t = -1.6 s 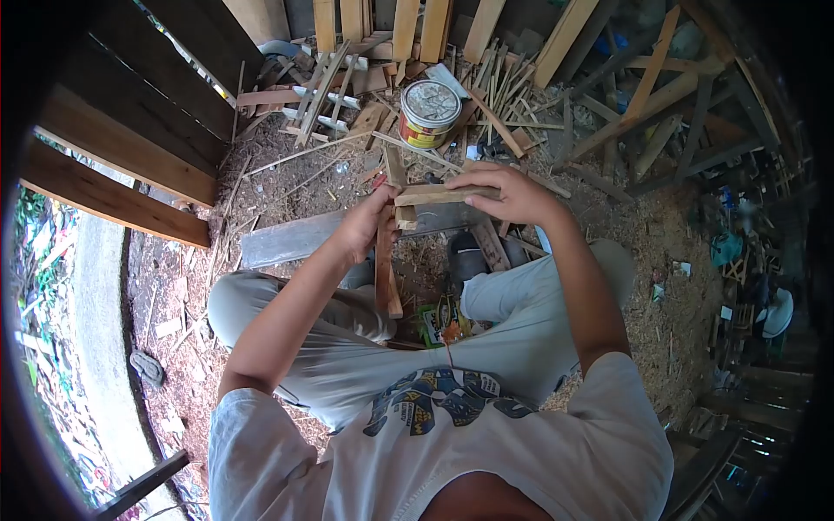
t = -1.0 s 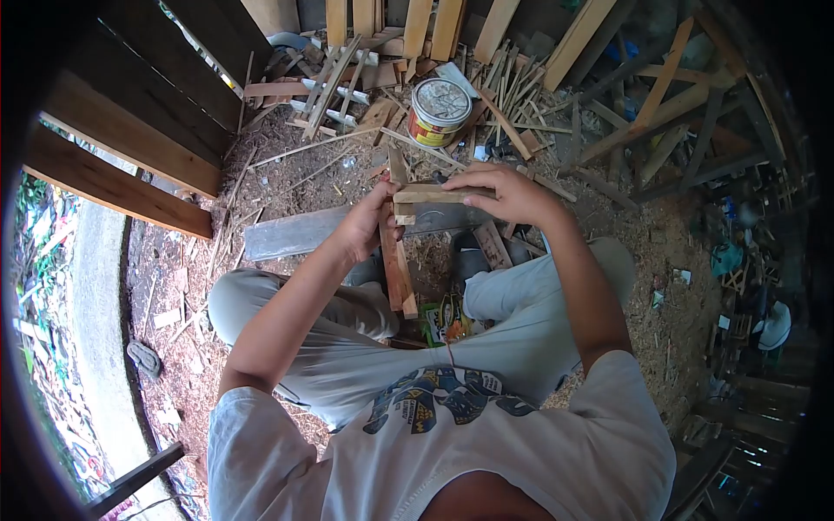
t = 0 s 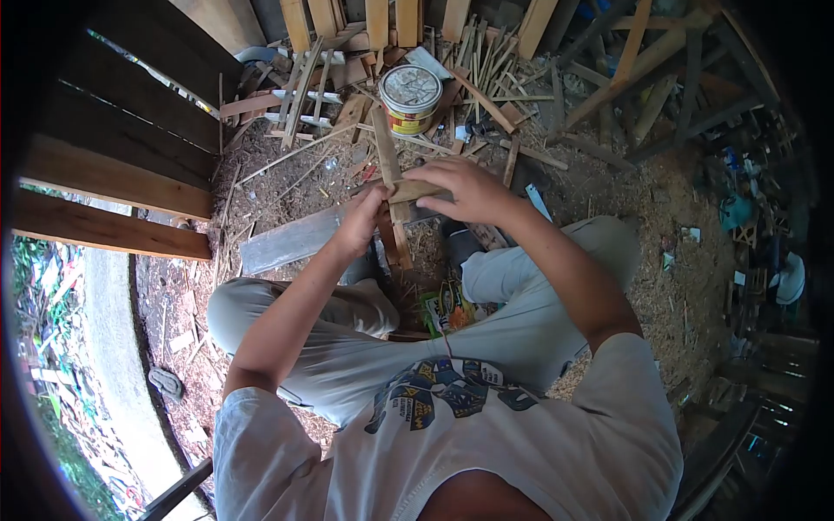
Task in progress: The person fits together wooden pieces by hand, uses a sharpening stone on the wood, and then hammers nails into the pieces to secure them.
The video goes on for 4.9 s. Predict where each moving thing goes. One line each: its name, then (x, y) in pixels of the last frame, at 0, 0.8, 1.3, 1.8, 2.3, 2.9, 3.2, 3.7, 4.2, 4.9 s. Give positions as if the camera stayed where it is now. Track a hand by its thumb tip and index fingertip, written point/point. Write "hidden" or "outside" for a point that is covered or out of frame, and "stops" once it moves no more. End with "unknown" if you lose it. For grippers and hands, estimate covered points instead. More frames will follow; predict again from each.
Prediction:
H-shaped wooden frame: (392, 219) (402, 206) (339, 197) (292, 233) (308, 244) (298, 238) (311, 228) stops
short wooden slat: (424, 190) (439, 190) (456, 175) (436, 191) (407, 204) stops
ball-peen hammer: hidden hidden (400, 175) (400, 175) (400, 175) (389, 174) (451, 167) (455, 155) stops
left hand: (385, 184)/(398, 184) (391, 178)/(421, 183) (362, 143)/(378, 162) (337, 209)/(330, 206) (350, 211)/(344, 209) (334, 184)/(325, 184) (372, 133)/(370, 128) (405, 79)/(411, 76) (412, 82)/(417, 80) (428, 76)/(426, 73)
right hand: (423, 200)/(410, 173) (439, 199)/(421, 182) (455, 180)/(437, 165) (421, 193)/(409, 188) (397, 200)/(387, 191) (384, 157)/(391, 169) (441, 146)/(442, 148) (453, 162)/(455, 150) (459, 162)/(464, 151) (458, 164)/(463, 155)

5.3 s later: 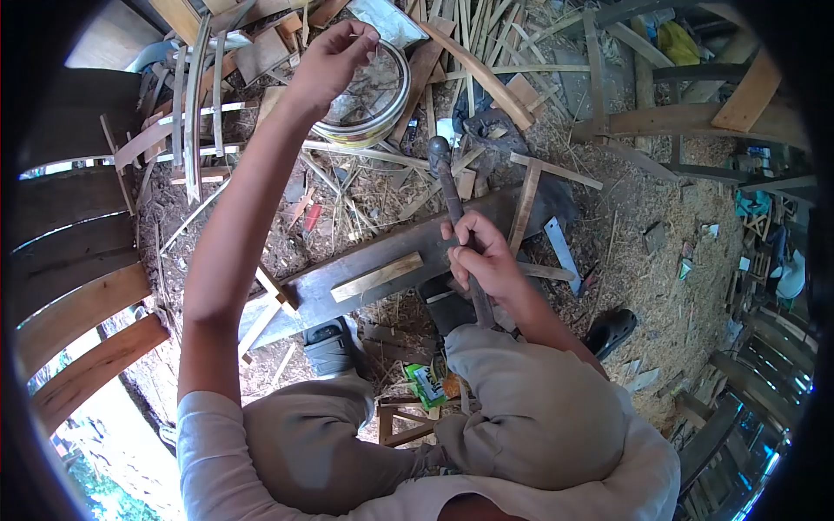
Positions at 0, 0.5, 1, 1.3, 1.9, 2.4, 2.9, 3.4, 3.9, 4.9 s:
ball-peen hammer: (460, 224) (455, 222) (453, 230) (435, 235) (432, 281) (422, 298) (410, 301) (387, 313) (376, 299) (368, 311)
small metal nail: (378, 43) (370, 56) (346, 115) (311, 238) hidden hidden hidden hidden hidden hidden
left hand: (377, 32)/(381, 37) (361, 41)/(368, 42) (345, 114)/(343, 115) (320, 266)/(321, 261) (331, 301)/(323, 300) (331, 300)/(319, 298) (334, 302)/(320, 302) stops
right hand: (455, 251)/(465, 238) (450, 251)/(459, 237) (436, 257)/(448, 197) (417, 275)/(409, 221) (413, 320)/(405, 282) (409, 343)/(396, 301) (409, 345)/(407, 332) (390, 345)/(397, 328) (379, 318)/(392, 312) (370, 326)/(381, 316)

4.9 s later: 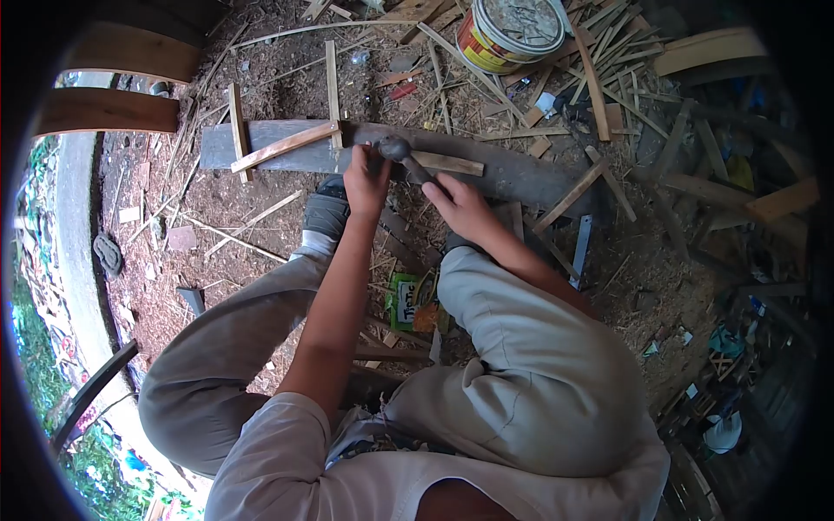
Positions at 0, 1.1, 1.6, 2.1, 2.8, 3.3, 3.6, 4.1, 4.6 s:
short wooden slat: (433, 162) (436, 155) (433, 154) (430, 154) (405, 169) (440, 154) (429, 152) (426, 164) (429, 168)
ball-peen hammer: (422, 176) (429, 177) (429, 184) (428, 192) (504, 166) (513, 176) (523, 179) (519, 172) (514, 117)
left hand: (391, 154)/(373, 150) (390, 162)/(383, 145) (387, 164)/(383, 145) (387, 164)/(384, 145) (391, 123)/(389, 108) (467, 130)/(456, 135) (445, 129)/(439, 110) (445, 119)/(436, 91) (442, 122)/(435, 101)
right hand: (427, 181)/(434, 185) (432, 186)/(438, 191) (429, 196)/(436, 193) (430, 202)/(440, 196) (502, 171)/(491, 192) (514, 181)/(500, 197) (522, 188)/(513, 205) (521, 185)/(517, 197) (518, 131)/(522, 134)

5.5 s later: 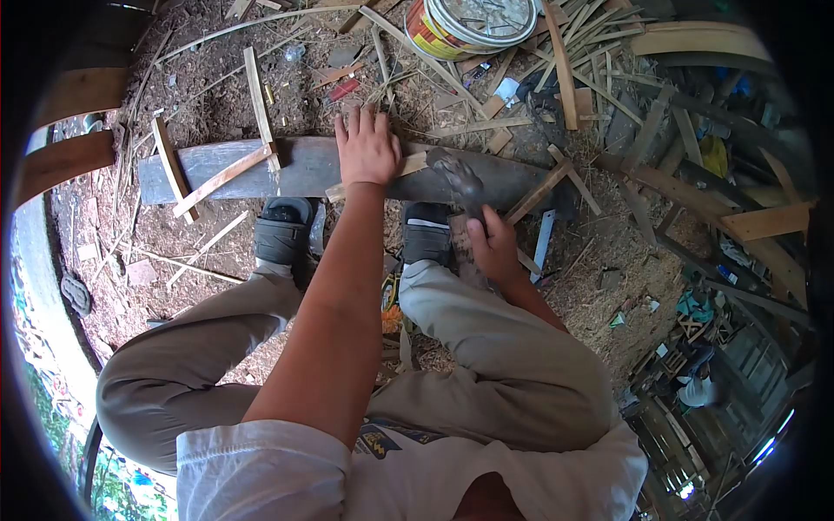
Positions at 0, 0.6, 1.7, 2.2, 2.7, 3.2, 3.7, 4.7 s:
ball-peen hammer: (470, 206) (488, 202) (458, 149) (458, 140) (472, 184) (478, 217) (469, 214) (480, 200)
left hand: (391, 130)/(382, 111) (390, 132)/(382, 111) (392, 131)/(381, 113) (392, 131)/(380, 113) (392, 131)/(380, 114) (391, 131)/(380, 115) (393, 131)/(381, 114) (405, 148)/(393, 127)
right hand: (471, 215)/(474, 216) (480, 218)/(478, 198) (468, 155)/(480, 176) (466, 155)/(483, 176) (470, 196)/(472, 208) (465, 223)/(467, 214) (464, 224)/(463, 218) (475, 206)/(463, 219)

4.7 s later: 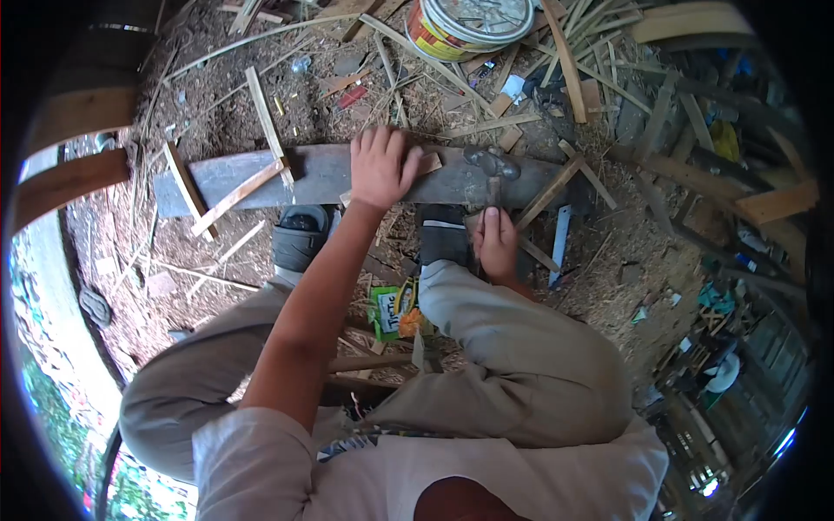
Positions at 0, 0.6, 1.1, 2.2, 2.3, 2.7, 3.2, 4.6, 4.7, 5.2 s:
short wooden slat: (391, 180) (403, 174) (406, 173) (402, 173) (401, 172) (405, 173) (411, 172) (419, 173) stops
ball-peen hammer: (494, 198) (494, 192) (490, 205) (505, 185) (477, 184) (507, 186) (512, 193) (521, 197) (525, 193) (510, 203)
left hand: (415, 150)/(402, 130) (417, 161)/(414, 157) (424, 130)/(411, 104) (415, 131)/(406, 102) (415, 131)/(405, 104) (433, 153)/(419, 138) (436, 167)/(427, 148) (447, 151)/(433, 123) (447, 176)/(448, 143) (445, 169)/(449, 149)
right hand: (489, 204)/(477, 218) (492, 196)/(481, 217) (489, 211)/(484, 224) (504, 198)/(497, 202) (477, 190)/(483, 201) (510, 187)/(496, 205) (517, 193)/(497, 212) (526, 199)/(510, 217) (528, 197)/(511, 214) (511, 213)/(503, 228)

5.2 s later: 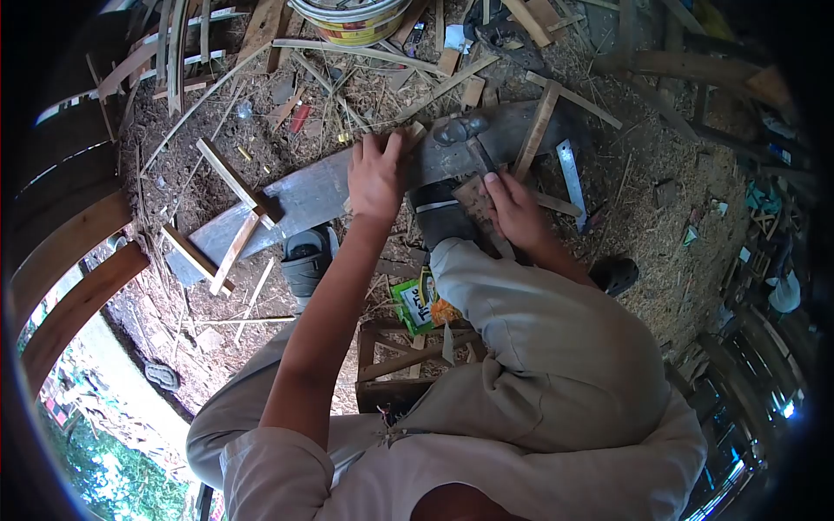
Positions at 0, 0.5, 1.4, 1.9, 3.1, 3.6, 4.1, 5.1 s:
short wooden slat: (384, 168) (390, 173) (390, 177) (389, 176) (388, 176) (403, 207) (406, 205) (396, 168)
ball-peen hammer: (483, 164) (480, 173) (467, 197) (472, 205) (496, 181) (489, 181) (503, 183) (497, 177)
left hand: (405, 153)/(400, 132) (415, 144)/(391, 123) (407, 135)/(388, 102) (407, 136)/(387, 103) (410, 163)/(399, 144) (420, 204)/(417, 182) (435, 197)/(436, 183) (410, 141)/(406, 121)
right hand: (487, 174)/(486, 193) (486, 187)/(484, 199) (469, 206)/(483, 198) (474, 211)/(488, 201) (496, 190)/(496, 192) (490, 192)/(489, 196) (503, 194)/(498, 196) (503, 179)/(491, 199)

